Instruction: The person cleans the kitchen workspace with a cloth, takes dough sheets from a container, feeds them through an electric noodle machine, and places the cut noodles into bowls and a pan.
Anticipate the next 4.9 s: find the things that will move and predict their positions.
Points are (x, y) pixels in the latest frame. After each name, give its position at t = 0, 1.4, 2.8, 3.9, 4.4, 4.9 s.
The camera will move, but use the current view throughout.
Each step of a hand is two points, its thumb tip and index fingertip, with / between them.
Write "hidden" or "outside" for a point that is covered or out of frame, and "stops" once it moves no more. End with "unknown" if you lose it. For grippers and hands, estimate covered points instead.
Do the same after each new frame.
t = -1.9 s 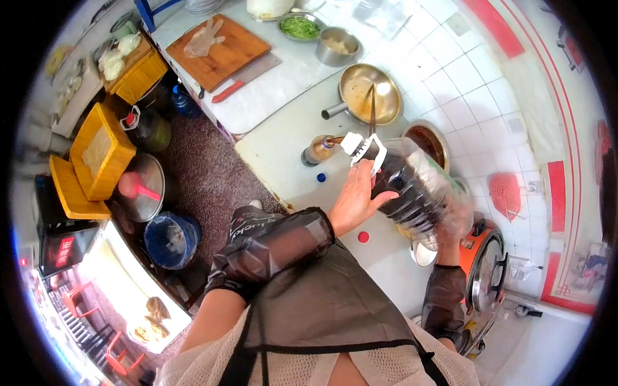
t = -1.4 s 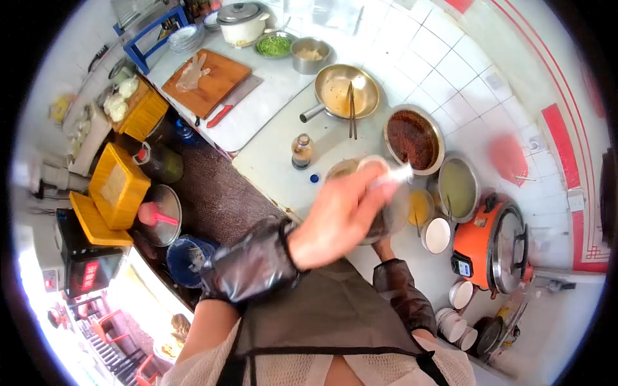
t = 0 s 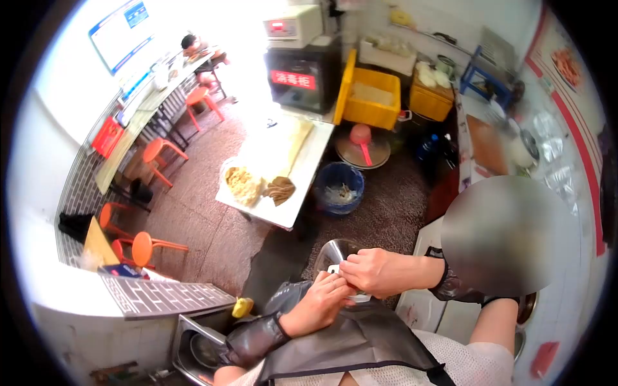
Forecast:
large clear plastic jug of dark sauce: (338, 261) (266, 237) hidden hidden hidden hidden
pink plastic water ladle: (361, 136) (361, 136) (374, 140) (361, 135) (391, 130) (425, 153)
round metal pot lid: (364, 149) (364, 149) (360, 149) (355, 166) (360, 145) (362, 145)
left hand: (351, 303)/(353, 295) (272, 242)/(272, 242) (345, 151)/(338, 153) (344, 184)/(339, 185) (347, 155)/(346, 156) (367, 167)/(361, 156)
right hand: (359, 284)/(356, 277) (374, 257)/(377, 259) (384, 158)/(386, 150) (376, 146)/(373, 148) (410, 148)/(404, 151) (431, 180)/(423, 180)

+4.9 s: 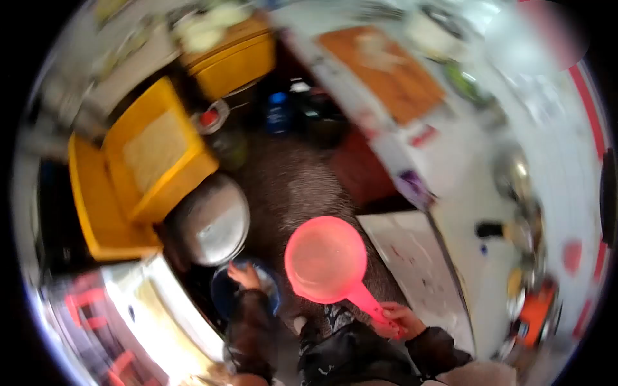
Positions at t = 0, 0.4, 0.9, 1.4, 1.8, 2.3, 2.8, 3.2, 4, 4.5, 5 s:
small plastic bottle of dark sauce: (496, 231) (496, 231) (475, 366) outside outside outside outside stops
pink plastic water ladle: (327, 261) (505, 309) outside hidden hidden hidden hidden hidden hidden hidden hidden
left hand: (248, 263)/(228, 261) (467, 270)/(466, 241) (512, 264)/(518, 248) outside outside outside outside stops
right hand: (386, 311)/(368, 313) (482, 372)/(472, 366) outside outside unknown

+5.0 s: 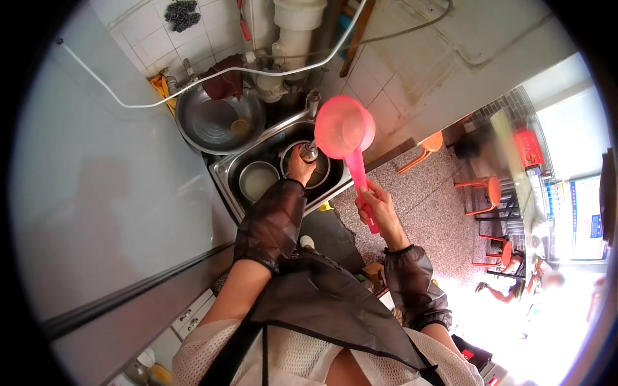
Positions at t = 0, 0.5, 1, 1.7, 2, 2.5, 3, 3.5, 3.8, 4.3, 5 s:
small plastic bottle of dark sauce: (308, 152) (308, 153) (308, 153) (263, 181) (277, 210) (232, 380) outside outside outside outside outside
pink plastic water ladle: (345, 129) (344, 128) (343, 128) (317, 144) (314, 154) (260, 287) (150, 381) (130, 365) (131, 366) outside (372, 374)
right hand: (362, 187)/(355, 183) (361, 187)/(355, 180) (362, 186)/(355, 181) (346, 194)/(342, 201) (347, 199)/(346, 209) (291, 343)/(296, 347) outside (152, 374)/(152, 371) (153, 367)/(150, 364) outside (363, 382)/(364, 384)

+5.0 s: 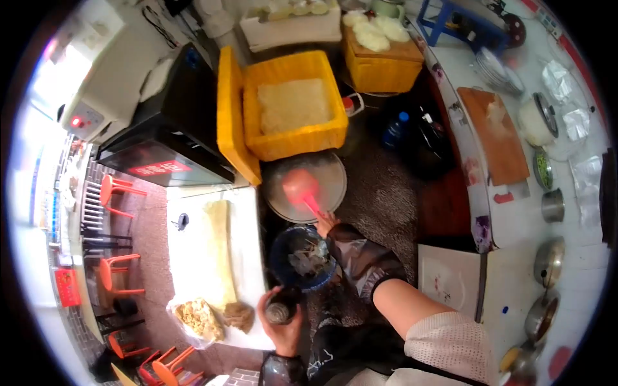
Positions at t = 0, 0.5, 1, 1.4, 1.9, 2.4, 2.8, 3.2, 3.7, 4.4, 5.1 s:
small plastic bottle of dark sauce: (280, 309) (352, 321) (424, 367) outside outside outside outside hidden outside outside outside
blue bottle cap: (505, 310) (505, 310) (516, 308) outside outside hidden hidden hidden hidden outside outside
pink plastic water ladle: (301, 187) (290, 177) stops
left hand: (298, 307)/(270, 292) (363, 322)/(349, 304) (439, 362)/(428, 357) outside outside outside outside unknown
right hand: (316, 223)/(317, 212) (500, 307)/(513, 300) (513, 310)/(515, 302) outside outside unknown

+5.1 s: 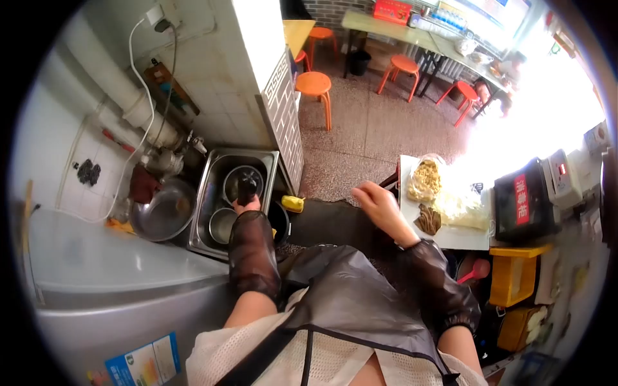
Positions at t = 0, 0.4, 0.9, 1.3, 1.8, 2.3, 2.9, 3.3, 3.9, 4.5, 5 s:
small plastic bottle of dark sauce: (246, 188) (337, 182) outside hidden outside hidden hidden hidden hidden hidden hidden
blue bottle cap: (348, 159) (343, 160) outside hidden hidden hidden hidden hidden hidden hidden hidden
left hand: (236, 195)/(238, 193) (356, 189)/(348, 169) (443, 384)/(476, 376) (462, 367)/(469, 362) (473, 361)/(480, 354) (502, 302)/(505, 293) unknown
right hand: (353, 194)/(358, 195) (413, 235)/(422, 227) outside unknown

